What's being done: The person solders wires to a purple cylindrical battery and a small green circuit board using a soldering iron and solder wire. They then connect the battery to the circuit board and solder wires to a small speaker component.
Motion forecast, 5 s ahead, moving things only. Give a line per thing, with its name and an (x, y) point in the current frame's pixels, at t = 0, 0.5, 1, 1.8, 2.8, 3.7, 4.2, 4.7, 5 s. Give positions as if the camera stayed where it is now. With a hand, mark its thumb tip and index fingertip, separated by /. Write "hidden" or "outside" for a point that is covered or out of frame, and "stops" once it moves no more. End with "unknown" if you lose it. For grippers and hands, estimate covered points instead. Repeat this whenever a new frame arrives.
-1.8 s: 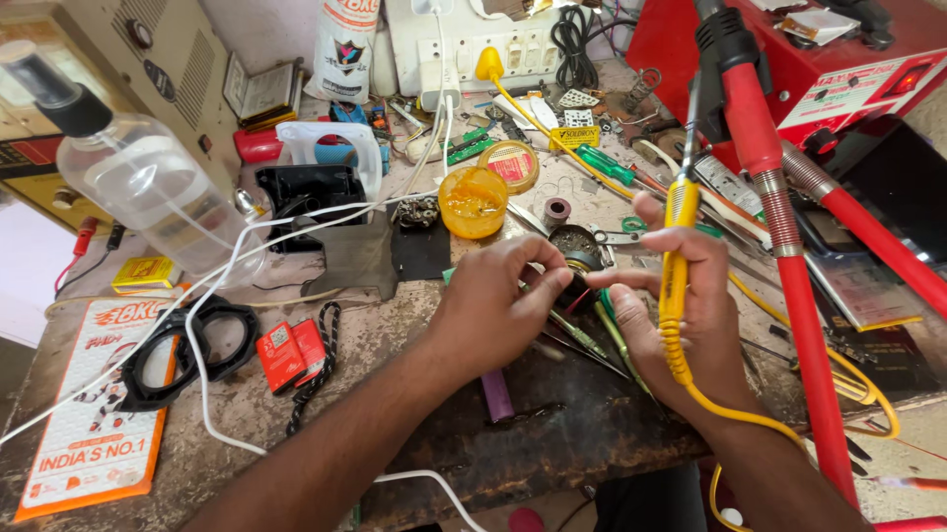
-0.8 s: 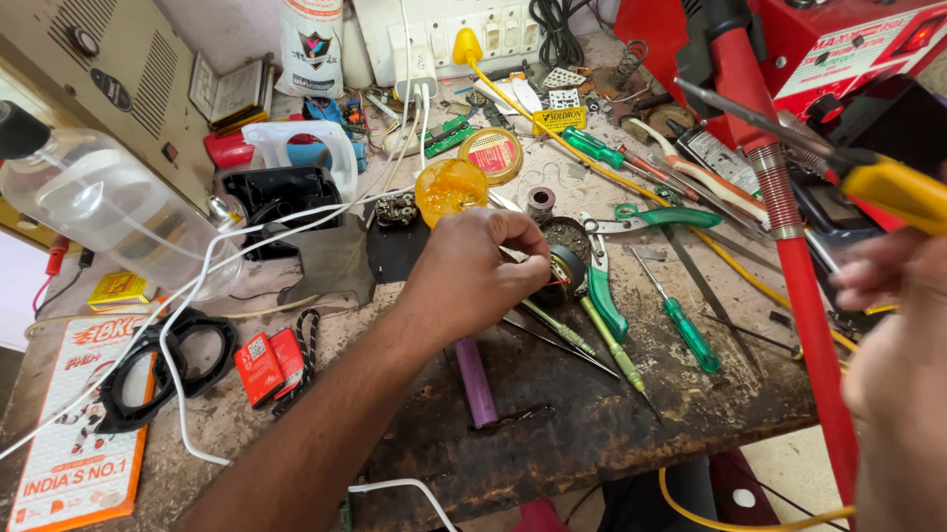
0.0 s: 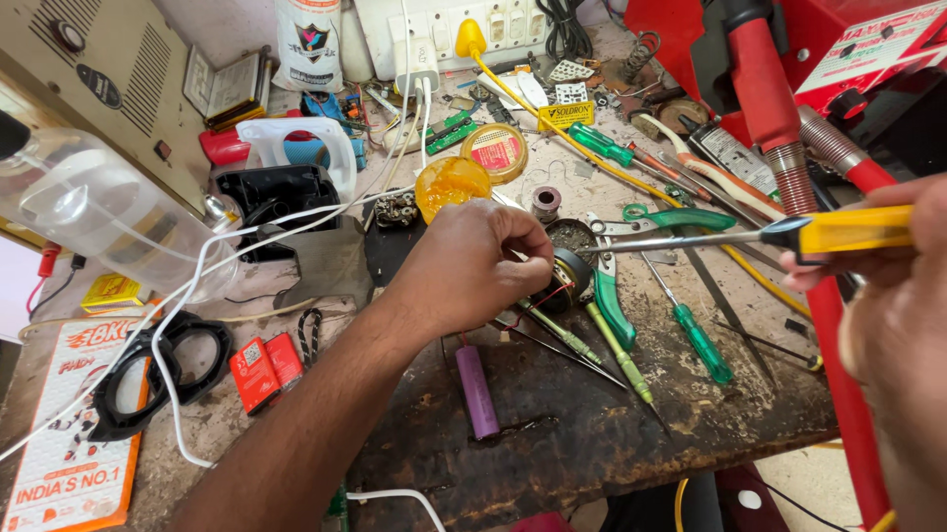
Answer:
yellow soldering iron: (829, 232) (792, 235) (790, 234) (787, 244) stops
right hand: (946, 220)/(867, 237) (895, 199)/(828, 222) (892, 201)/(825, 222) (880, 225)/(834, 244) (874, 219)/(836, 237) (888, 229)/(834, 255) (883, 221)/(850, 234) (877, 222)/(843, 241) (876, 219)/(848, 230)

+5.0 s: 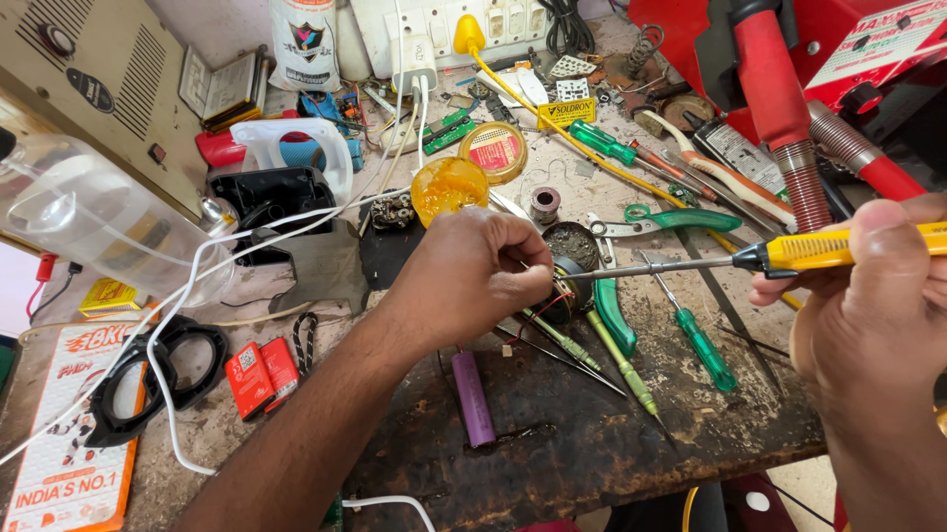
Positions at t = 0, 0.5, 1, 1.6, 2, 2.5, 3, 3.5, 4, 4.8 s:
yellow soldering iron: (796, 253) (802, 254) (798, 256) (834, 288) (805, 355) (794, 355) (779, 383) (784, 385) (783, 385) outside
right hand: (886, 223)/(856, 234) (895, 228)/(840, 254) (889, 224)/(848, 241) (920, 286)/(865, 284) (880, 388)/(862, 380) (859, 377)/(852, 374) (838, 410)/(832, 399) (842, 408)/(832, 403) (849, 414)/(834, 409) outside

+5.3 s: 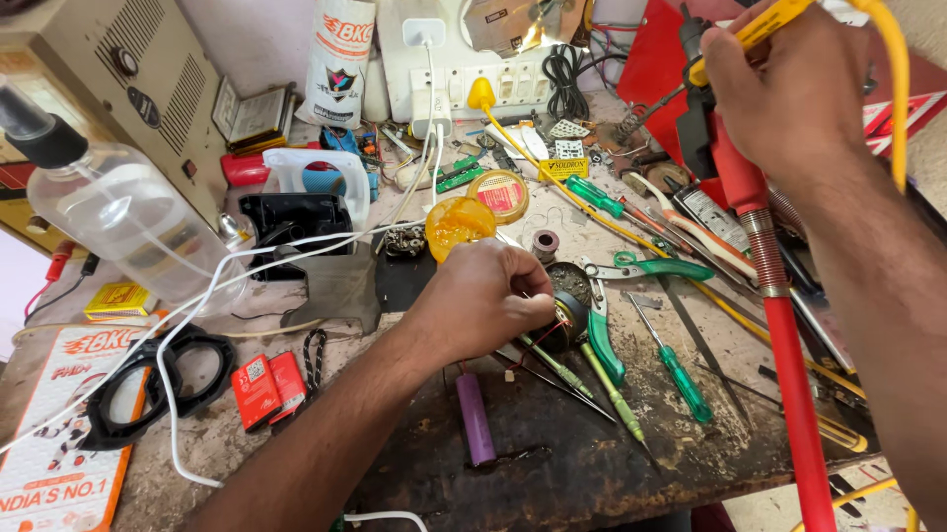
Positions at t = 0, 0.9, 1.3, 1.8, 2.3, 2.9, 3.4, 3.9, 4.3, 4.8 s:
yellow soldering iron: (735, 43) (679, 119) stops
left hand: (545, 305)/(539, 303) (548, 304)/(542, 301) (547, 306)/(543, 299) (548, 306)/(543, 301) (550, 309)/(545, 304) (557, 324)/(546, 290) (547, 308)/(529, 297) (552, 289)/(546, 277) (546, 279)/(537, 253) (567, 336)/(563, 266)
right hand: (716, 41)/(733, 49) (580, 379)/(559, 271) (563, 372)/(548, 285) (558, 372)/(549, 293) (559, 364)/(568, 282) (562, 357)/(577, 278) (548, 356)/(560, 280) (582, 301)/(574, 277) (625, 301)/(597, 263) (597, 311)/(571, 254)

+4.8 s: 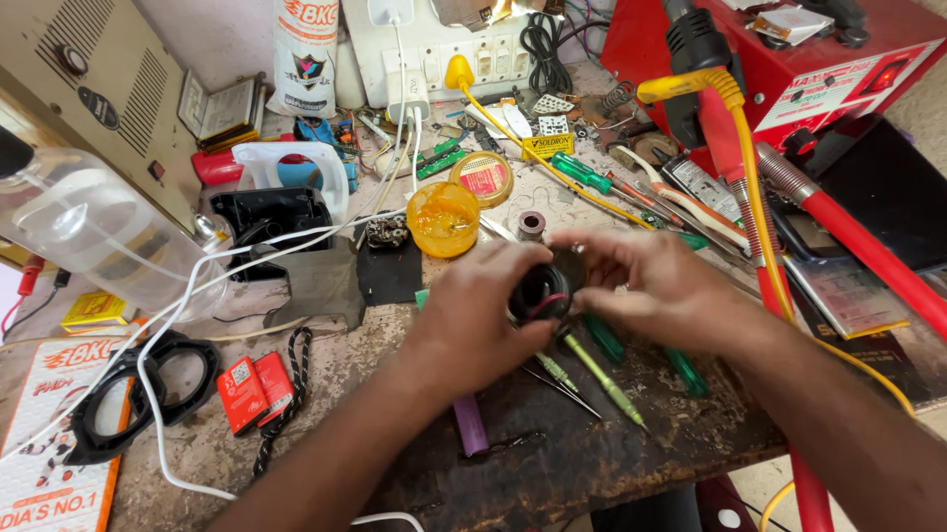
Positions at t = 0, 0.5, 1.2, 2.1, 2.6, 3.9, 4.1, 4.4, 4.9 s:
small round black speaker: (543, 291) (534, 258) (536, 260) (534, 273) (537, 272) (521, 298) stops
left hand: (553, 324)/(544, 252) (541, 297)/(518, 202) (488, 245)/(497, 245) (503, 272)/(495, 275) (512, 266)/(501, 262) (515, 249)/(516, 253) (513, 244)/(518, 250) (518, 252)/(521, 253) (500, 254)/(497, 249)
right hand: (584, 296)/(555, 237) (573, 250)/(567, 193) (540, 291)/(526, 243) (510, 314)/(578, 285) (517, 306)/(574, 289) (558, 247)/(558, 239) (548, 258)/(554, 235) (539, 262)/(547, 248) (524, 327)/(504, 247)

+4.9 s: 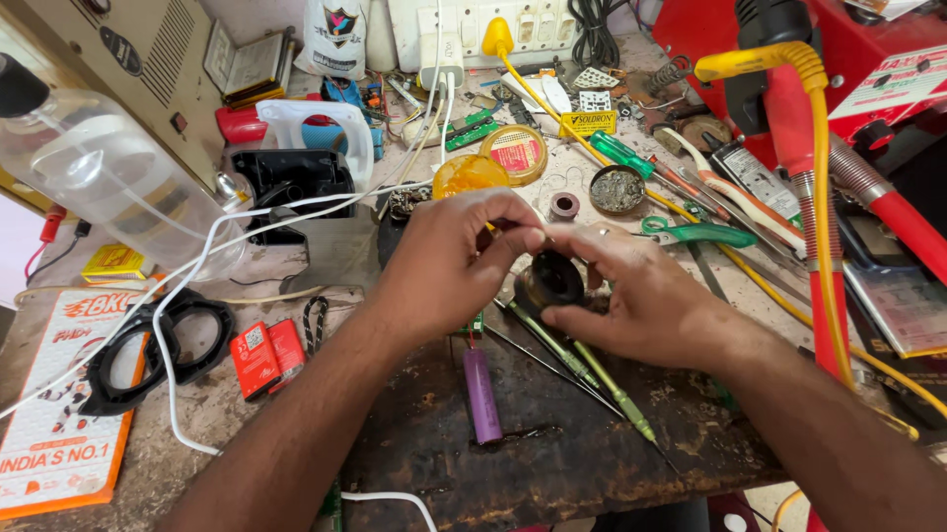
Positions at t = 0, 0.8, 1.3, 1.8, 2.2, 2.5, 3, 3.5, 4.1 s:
yellow soldering iron: (722, 65) (722, 65) (722, 65) (722, 65) (744, 32) outside (836, 283) (789, 279) (794, 267)
small round black speaker: (552, 282) (571, 280) (584, 277) stops
left hand: (538, 236)/(534, 231) (572, 267)/(570, 256) (576, 270)/(573, 257) (576, 260)/(571, 252) (578, 267)/(573, 255) (574, 266)/(572, 253) (572, 266)/(569, 254) (568, 269)/(568, 261) (569, 270)/(567, 263)
right hand: (555, 317)/(541, 229) (581, 308)/(555, 253) (595, 304)/(562, 248) (661, 239)/(680, 172) (721, 42)/outside outside/(858, 4) (855, 274)/(916, 256) (807, 266)/(865, 253) (822, 236)/(866, 229)

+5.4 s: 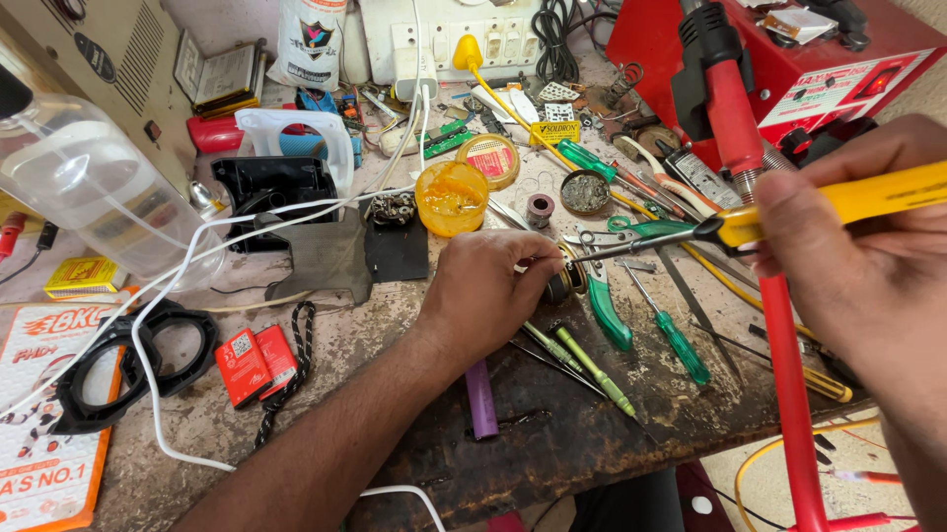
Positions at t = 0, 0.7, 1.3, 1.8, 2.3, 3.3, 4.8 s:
yellow soldering iron: (752, 223) (750, 213) (748, 208) (745, 205) (746, 205) (795, 180) (615, 189)
right hand: (785, 179)/(815, 177) (778, 156)/(796, 174) (781, 148)/(800, 162) (774, 146)/(789, 160) (779, 144)/(794, 160) (716, 230)/(763, 178) (568, 303)/(587, 199)

